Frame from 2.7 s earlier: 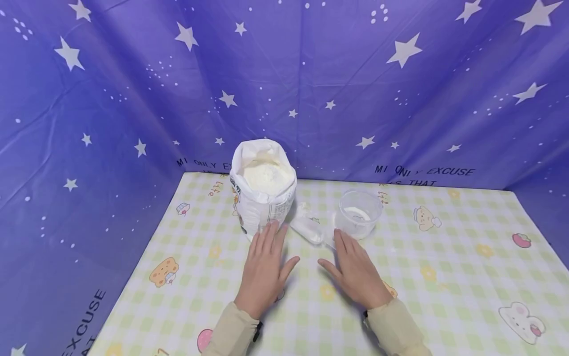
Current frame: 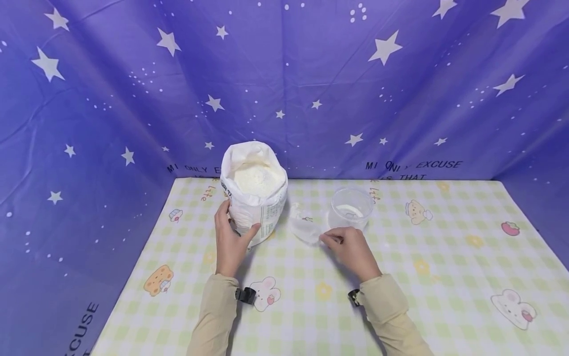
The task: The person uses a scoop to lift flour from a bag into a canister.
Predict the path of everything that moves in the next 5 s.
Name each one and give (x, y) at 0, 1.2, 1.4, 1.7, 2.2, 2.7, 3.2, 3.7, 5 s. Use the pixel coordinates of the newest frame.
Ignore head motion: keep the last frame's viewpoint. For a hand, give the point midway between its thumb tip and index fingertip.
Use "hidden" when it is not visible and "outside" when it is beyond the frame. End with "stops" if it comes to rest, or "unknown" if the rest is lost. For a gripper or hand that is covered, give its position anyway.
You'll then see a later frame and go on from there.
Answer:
translucent plastic scoop: (310, 233) (315, 217) (315, 209) (316, 190) (304, 177) (293, 178) (282, 178) (268, 181) (261, 179)
right hand: (328, 239) (345, 208) (346, 201) (347, 185) (330, 173) (318, 172) (304, 172) (289, 173) (285, 172)

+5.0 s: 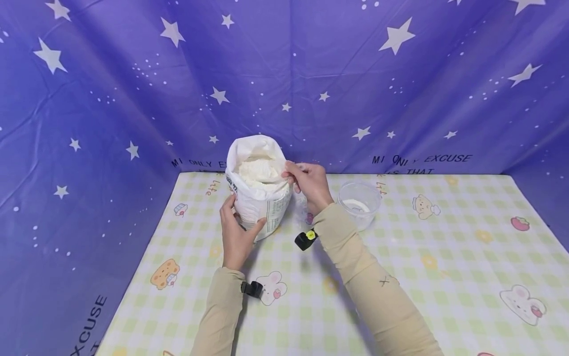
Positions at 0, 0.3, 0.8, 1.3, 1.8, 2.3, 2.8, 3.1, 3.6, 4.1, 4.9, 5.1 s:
translucent plastic scoop: (267, 174) (268, 172) (274, 170) (289, 171) (312, 173) (330, 175) (357, 179) (370, 186) (378, 191) stops
right hand: (291, 167) (294, 164) (301, 164) (317, 166) (342, 170) (363, 175) (391, 178) (403, 183) (411, 185) (409, 182) stops

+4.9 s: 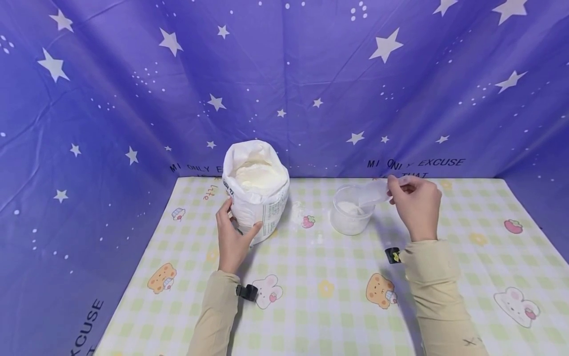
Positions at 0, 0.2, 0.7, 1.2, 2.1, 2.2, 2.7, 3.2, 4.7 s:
translucent plastic scoop: (374, 193) (373, 192) (365, 185) (339, 170) (300, 162) (296, 162) (284, 162) (278, 165) (261, 173)
right hand: (398, 182) (398, 183) (391, 174) (366, 160) (324, 154) (319, 154) (305, 155) (297, 157) (278, 166)

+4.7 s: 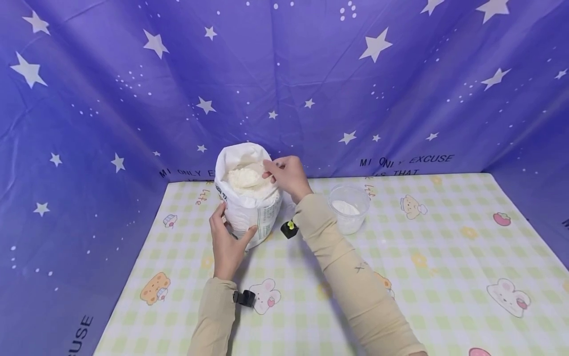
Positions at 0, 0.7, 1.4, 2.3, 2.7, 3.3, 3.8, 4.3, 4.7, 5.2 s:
translucent plastic scoop: (253, 176) (260, 178) (269, 175) (314, 172) (337, 174) (358, 182) (369, 189) stops
right hand: (271, 168) (283, 167) (296, 167) (344, 168) (369, 171) (390, 179) (397, 182) (396, 182) stops

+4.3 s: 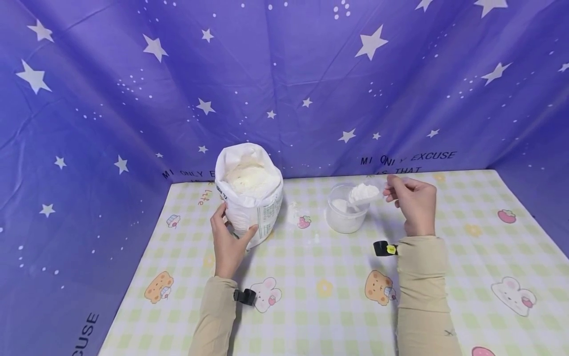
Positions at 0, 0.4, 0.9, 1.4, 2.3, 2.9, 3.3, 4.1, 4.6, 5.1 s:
translucent plastic scoop: (370, 192) (364, 194) (366, 190) (370, 183) (332, 167) (294, 169) (281, 172) (264, 180) (254, 186) (256, 185)
right hand: (395, 179) (389, 180) (390, 179) (397, 172) (356, 155) (317, 154) (300, 157) (280, 171) (268, 180) (271, 177)

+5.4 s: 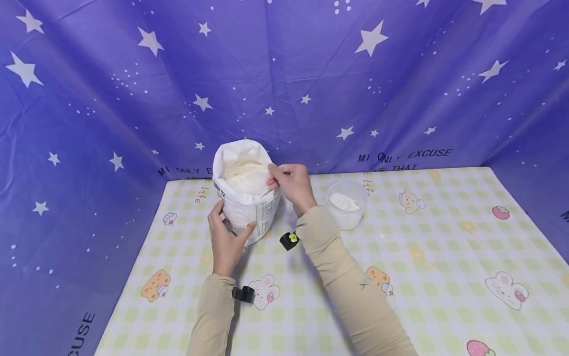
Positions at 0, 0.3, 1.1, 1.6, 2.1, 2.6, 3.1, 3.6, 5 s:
translucent plastic scoop: (256, 181) (260, 180) (272, 178) (290, 174) (316, 172) (344, 174) (360, 180) (371, 183) (373, 184)
right hand: (276, 171) (283, 170) (300, 168) (320, 166) (349, 166) (377, 170) (395, 174) (405, 176) (398, 173)

